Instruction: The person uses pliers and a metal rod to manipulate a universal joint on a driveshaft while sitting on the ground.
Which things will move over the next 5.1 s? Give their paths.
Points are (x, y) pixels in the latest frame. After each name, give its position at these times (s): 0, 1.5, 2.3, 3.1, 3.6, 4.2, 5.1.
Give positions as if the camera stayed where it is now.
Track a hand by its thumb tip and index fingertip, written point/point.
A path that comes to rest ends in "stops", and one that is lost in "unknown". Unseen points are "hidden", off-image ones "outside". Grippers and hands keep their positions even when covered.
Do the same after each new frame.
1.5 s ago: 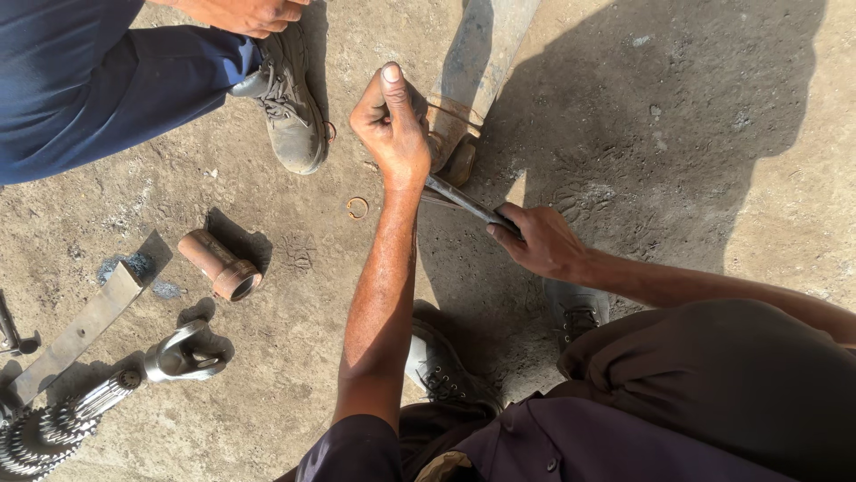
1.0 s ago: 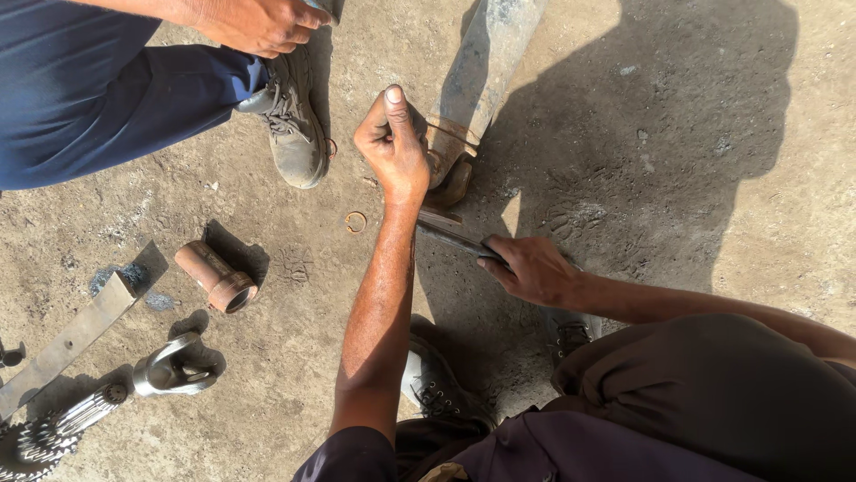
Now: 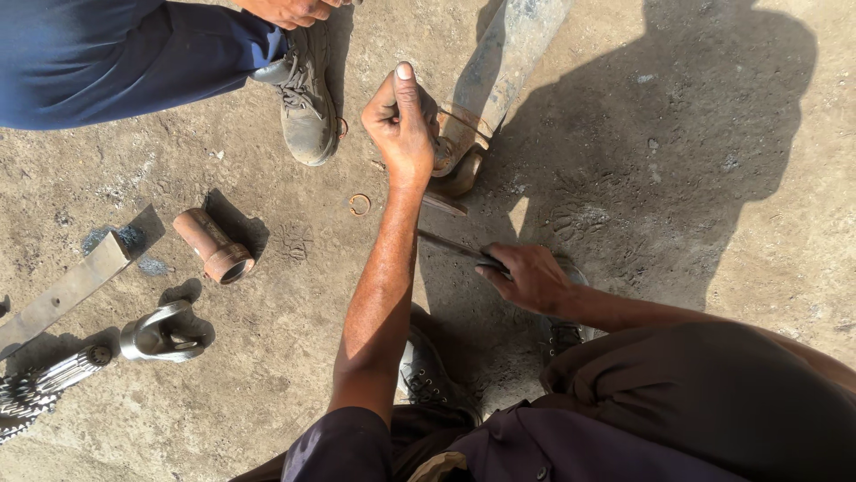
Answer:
long steel bolt-like rod: (465, 252) (517, 216) stops
red-handled pliers: hidden (416, 88) (417, 100) (415, 112) (415, 123) (424, 137) (436, 144)
left hand: (401, 71)/(418, 113) (391, 78)/(380, 44) (444, 138)/(437, 121) (436, 140)/(427, 115) (426, 147)/(412, 108) (444, 147)/(434, 116) (451, 150)/(444, 137)
right hand: (483, 267)/(490, 265) (401, 129)/(390, 33) (406, 113)/(395, 48) (406, 118)/(394, 79) (414, 142)/(400, 97) (401, 123)/(402, 71) (420, 99)/(437, 91)

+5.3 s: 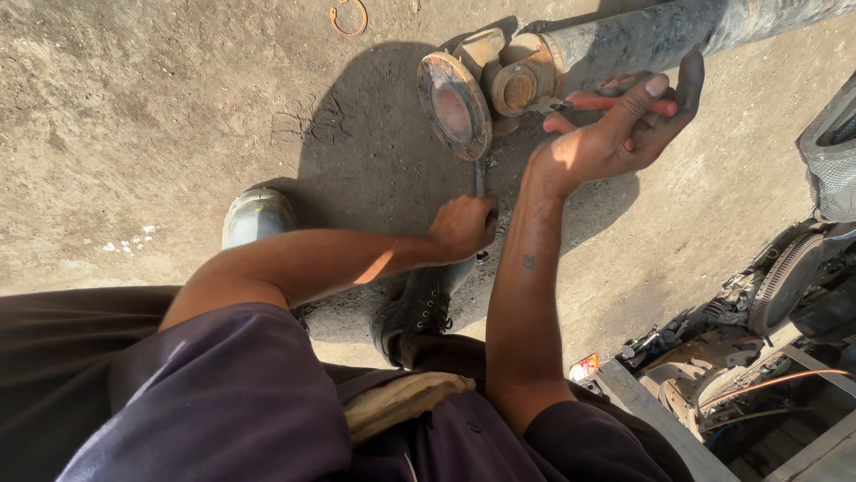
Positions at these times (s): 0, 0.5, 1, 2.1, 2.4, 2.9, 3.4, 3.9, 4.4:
long steel bolt-like rod: (480, 185) (488, 186) (507, 199) (506, 133) (510, 102) (497, 168) (488, 113) (480, 117) (461, 124)
red-handled pliers: (578, 108) (577, 105) (582, 118) (634, 118) (631, 116) (634, 117) (637, 113) (626, 109) (617, 98)
left hand: (493, 218)/(490, 219) (492, 203)/(472, 199) (509, 238)/(484, 233) (460, 102)/(502, 103) (485, 72)/(477, 67) (467, 111)/(507, 129) (444, 93)/(486, 105) (441, 100)/(476, 93) (416, 100)/(461, 101)
right hand: (663, 85)/(659, 69) (666, 83)/(643, 87) (707, 88)/(645, 107) (755, 88)/(679, 113) (749, 76)/(678, 108) (751, 81)/(683, 108) (754, 72)/(677, 90) (749, 68)/(676, 100) (718, 56)/(696, 47)

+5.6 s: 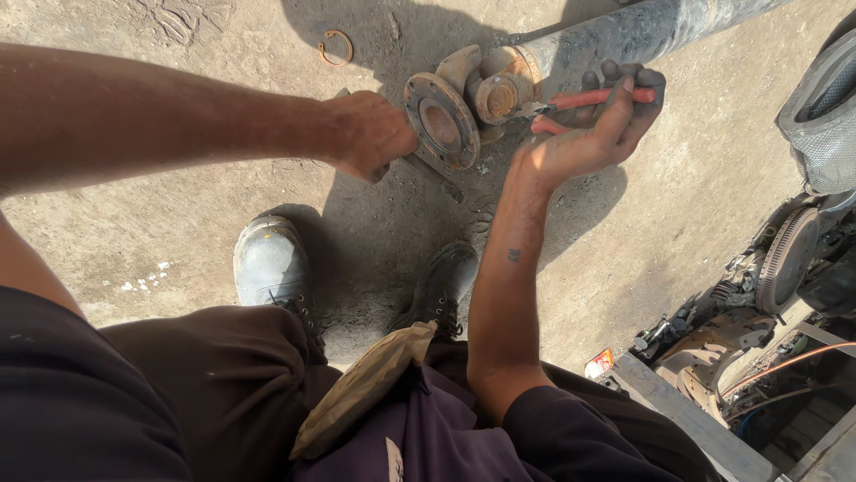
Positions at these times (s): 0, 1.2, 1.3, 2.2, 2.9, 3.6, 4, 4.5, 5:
long steel bolt-like rod: (412, 161) (410, 126) (428, 115) (453, 133) (485, 151) (375, 153) (332, 120) stops
red-handled pliers: (562, 111) (566, 111) (565, 110) (574, 117) (584, 126) (576, 143) (526, 110) (467, 107) (507, 105)
rusty snap ring: (500, 99) (500, 99) (500, 99) (500, 99) (500, 99) (479, 143) (429, 112) hidden hidden
left hand: (379, 167)/(379, 148) (377, 129)/(393, 109) (390, 120)/(402, 99) (419, 99)/(415, 91) (441, 103)/(471, 95) (335, 136)/(341, 122) (398, 141)/(384, 108) (398, 135)/(393, 134) (428, 124)/(434, 123)
right hand: (634, 90)/(633, 73) (660, 120)/(622, 116) (666, 121)/(616, 118) (691, 116)/(620, 126) (690, 134)/(620, 140) (700, 141)/(660, 150) (622, 93)/(622, 63) (504, 103)/(556, 34) (575, 102)/(637, 28)

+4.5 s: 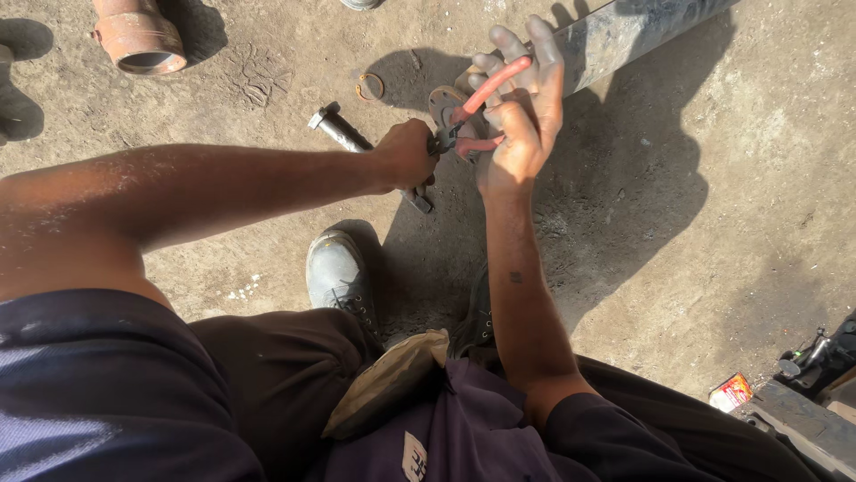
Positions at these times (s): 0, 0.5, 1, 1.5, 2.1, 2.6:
red-handled pliers: (471, 118) (514, 106) (527, 61) (508, 45) (492, 192) (448, 240)
left hand: (433, 159)/(430, 159) (450, 142)/(459, 141) (446, 105)/(442, 101) (429, 33)/(450, 3) (445, 108)/(474, 97) (396, 115)/(399, 112)
right hand: (506, 105)/(538, 29) (580, 85)/outside (606, 53)/outside (625, 23)/(578, 14) (510, 203)/(487, 178) (443, 241)/(439, 262)

